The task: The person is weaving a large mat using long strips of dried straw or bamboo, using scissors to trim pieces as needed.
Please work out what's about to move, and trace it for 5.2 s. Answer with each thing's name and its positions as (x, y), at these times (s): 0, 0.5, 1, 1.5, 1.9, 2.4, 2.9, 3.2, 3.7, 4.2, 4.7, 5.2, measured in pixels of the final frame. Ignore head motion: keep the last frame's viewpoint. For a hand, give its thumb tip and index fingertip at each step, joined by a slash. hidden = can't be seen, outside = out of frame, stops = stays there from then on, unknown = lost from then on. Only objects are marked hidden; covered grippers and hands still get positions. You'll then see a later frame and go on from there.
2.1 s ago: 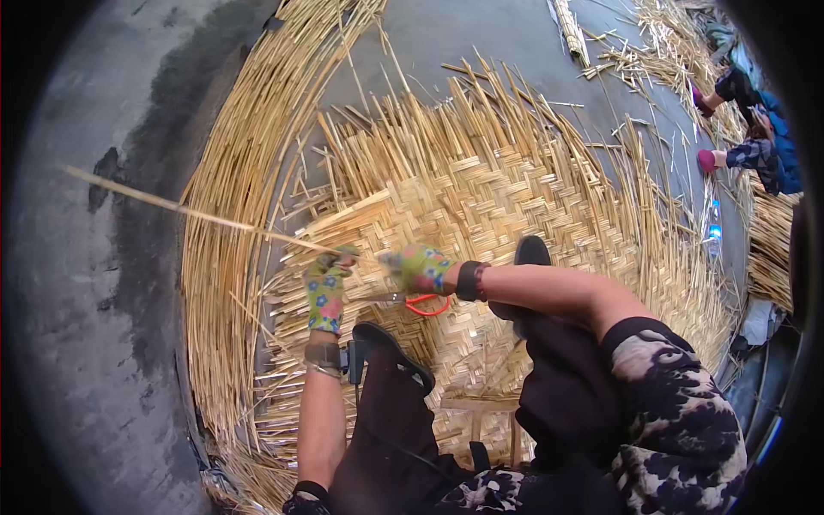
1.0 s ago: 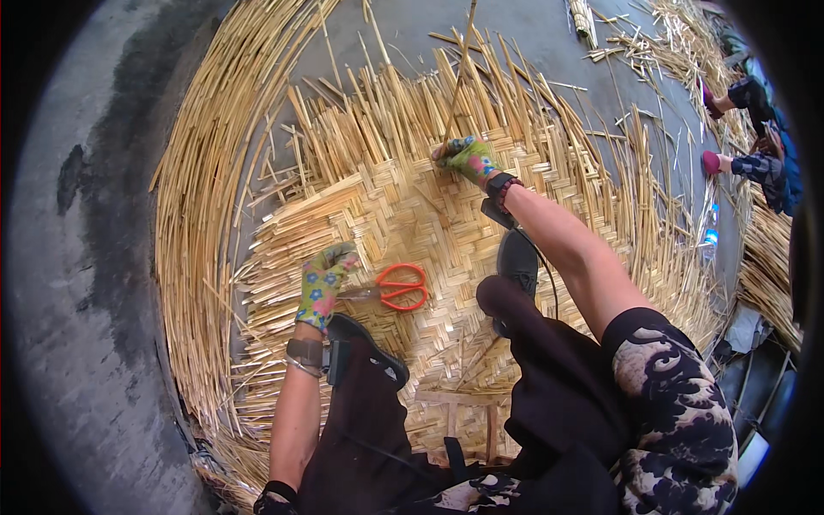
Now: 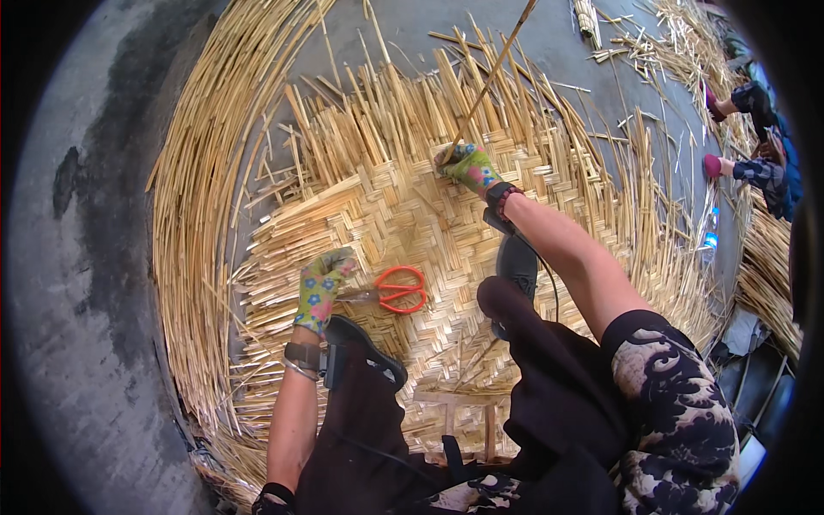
thin straw strip: (491, 77) (451, 65) (405, 66) hidden hidden hidden hidden hidden hidden hidden hidden hidden
left hand: (347, 264)/(347, 253) (347, 265)/(349, 251) (347, 266)/(345, 258) (353, 273)/(353, 263) (348, 226)/(346, 209) (587, 380)/(609, 364) (625, 396)/(642, 386) (623, 381)/(641, 373) (621, 359)/(643, 352) (617, 340)/(640, 332) (588, 319)/(613, 309) (580, 372)/(647, 349)
right hand: (439, 165)/(438, 157) (437, 155)/(434, 144) (423, 139)/(422, 136) (431, 163)/(433, 150) (580, 334)/(577, 325) unknown

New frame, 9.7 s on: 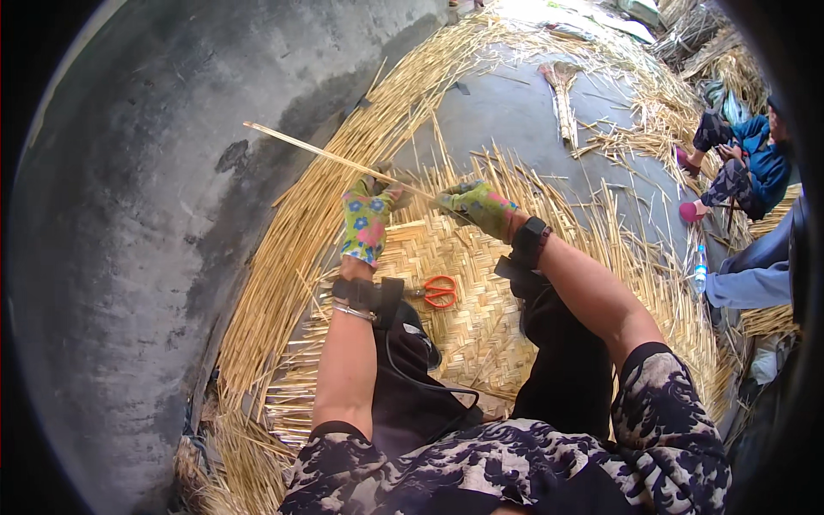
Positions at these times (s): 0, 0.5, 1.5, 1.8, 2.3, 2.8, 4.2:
flat straw strip: (406, 187) (410, 182) (447, 168) (464, 164) (487, 178) (496, 182) (475, 173)
left hand: (398, 185)/(390, 166) (405, 182)/(399, 166) (423, 160)/(424, 156) (409, 166)/(413, 166) (445, 216)/(443, 216) (456, 216)/(445, 216) (440, 177)/(460, 188)
right hand: (446, 204)/(436, 204) (448, 202)/(438, 204) (487, 180)/(482, 171) (490, 167)/(488, 168) (508, 201)/(504, 200) (497, 192)/(493, 194) (484, 195)/(480, 191)

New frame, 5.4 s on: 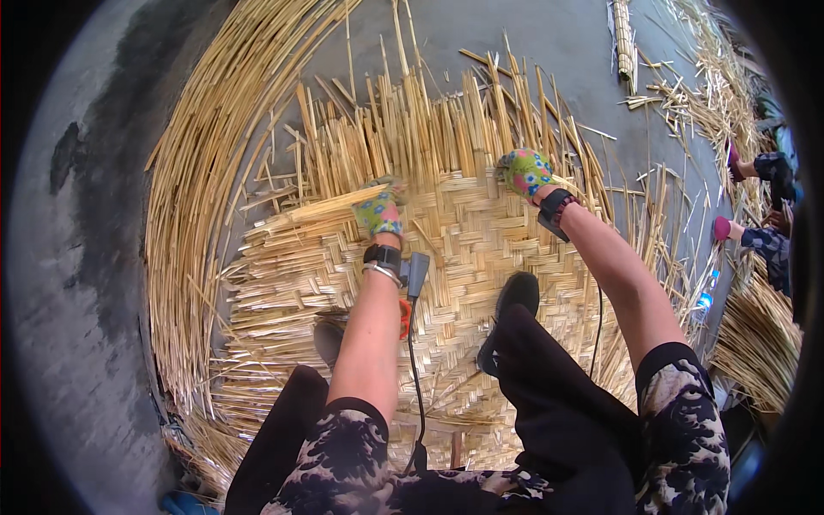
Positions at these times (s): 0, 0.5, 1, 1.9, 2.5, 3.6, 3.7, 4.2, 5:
orange-handled scissors: (404, 317) (404, 317) (404, 317) (404, 317) (404, 317) (404, 317) (404, 317) (363, 317) (551, 226)
flat straw strip: (399, 188) (375, 195) (382, 168) (489, 172) (489, 172) (489, 172) (489, 172) (489, 172) (515, 169)
left hand: (391, 179)/(390, 177) (358, 195)/(356, 176) (360, 172)/(352, 162) (356, 175)/(349, 156) (368, 172)/(354, 167) (373, 198)/(367, 184) (403, 204)/(396, 179) (389, 193)/(389, 168) (499, 171)/(499, 162)
right hand: (506, 172)/(504, 169) (393, 187)/(389, 187) (386, 169)/(388, 174) (392, 171)/(399, 153) (393, 174)/(399, 155) (411, 225)/(394, 198) (432, 242)/(416, 220) (369, 324)/(356, 311) (541, 218)/(532, 227)

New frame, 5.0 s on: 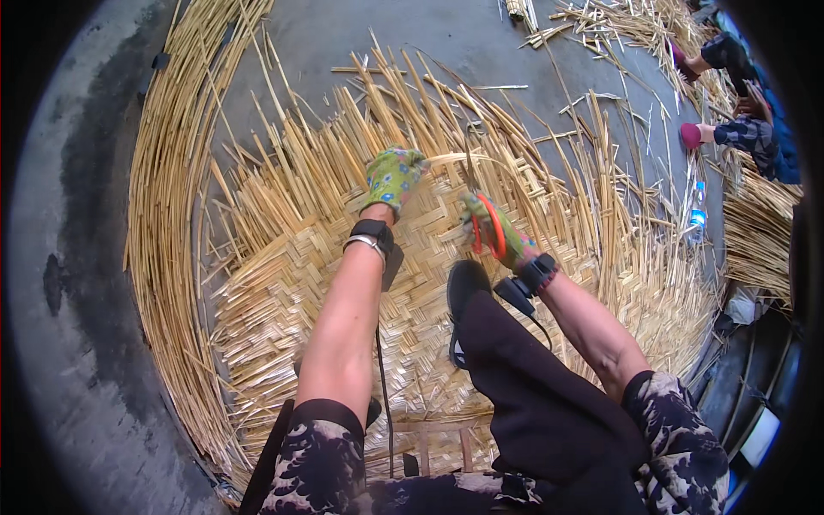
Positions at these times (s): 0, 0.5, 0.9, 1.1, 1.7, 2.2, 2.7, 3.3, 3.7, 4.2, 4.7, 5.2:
orange-handled scissors: (478, 206) (476, 302) (461, 263) stops
flat straw strip: (431, 160) (414, 167) hidden hidden hidden hidden hidden hidden hidden hidden hidden hidden
left hand: (414, 168)/(414, 159) (394, 189)/(395, 171) (407, 172)/(401, 164) (405, 162)/(396, 162) (402, 157)/(388, 149) (403, 156)/(383, 139) (400, 163)/(391, 144) (392, 191)/(360, 174) (412, 188)/(400, 161) (433, 245)/(418, 214) (419, 303)/(416, 290) (485, 514)/(471, 487)
right hand: (471, 199)/(468, 210) (483, 296)/(479, 271) (442, 130)/(451, 108) (437, 132)/(444, 124) (417, 144)/(417, 135) (420, 145)/(431, 142) (417, 156)/(419, 150) (409, 154)/(421, 143) (416, 153)/(428, 139) (531, 254)/(546, 219) (547, 286)/(557, 268) (618, 296)/(615, 252)

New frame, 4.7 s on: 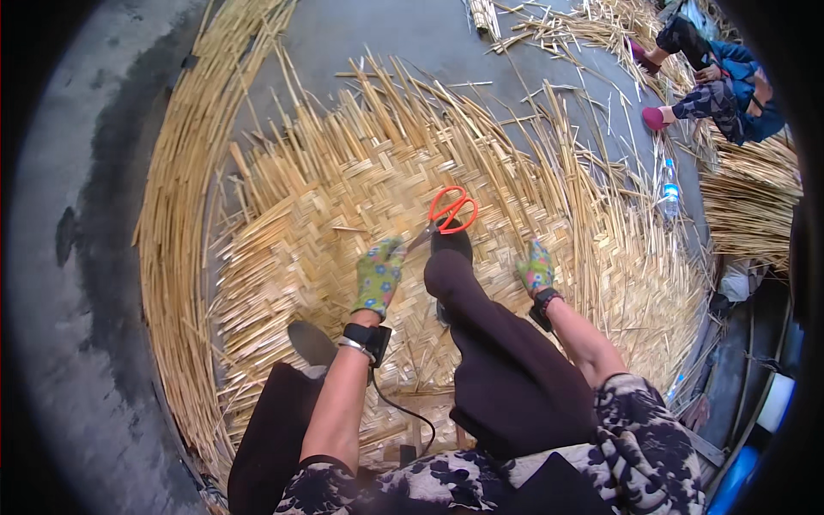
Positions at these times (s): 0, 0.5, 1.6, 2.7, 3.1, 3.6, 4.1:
orange-handled scissors: (444, 218) (444, 218) (444, 218) (444, 218) (444, 218) (444, 218) (432, 244)
long straw strip: hidden (544, 131) (108, 417) (147, 411) (317, 390) (359, 215) (354, 196)
left hand: (402, 251)/(400, 243) (449, 308)/(426, 251) (117, 450)/(115, 442) (128, 415)/(124, 410) (188, 292)/(182, 285) (345, 213)/(336, 204) (343, 194)/(340, 191)
right hand: (524, 256)/(532, 239) (548, 173)/(536, 142) (356, 402)/(359, 384) (453, 403)/(444, 378) (606, 474)/(615, 464) (525, 237)/(517, 227) (445, 247)/(435, 230)

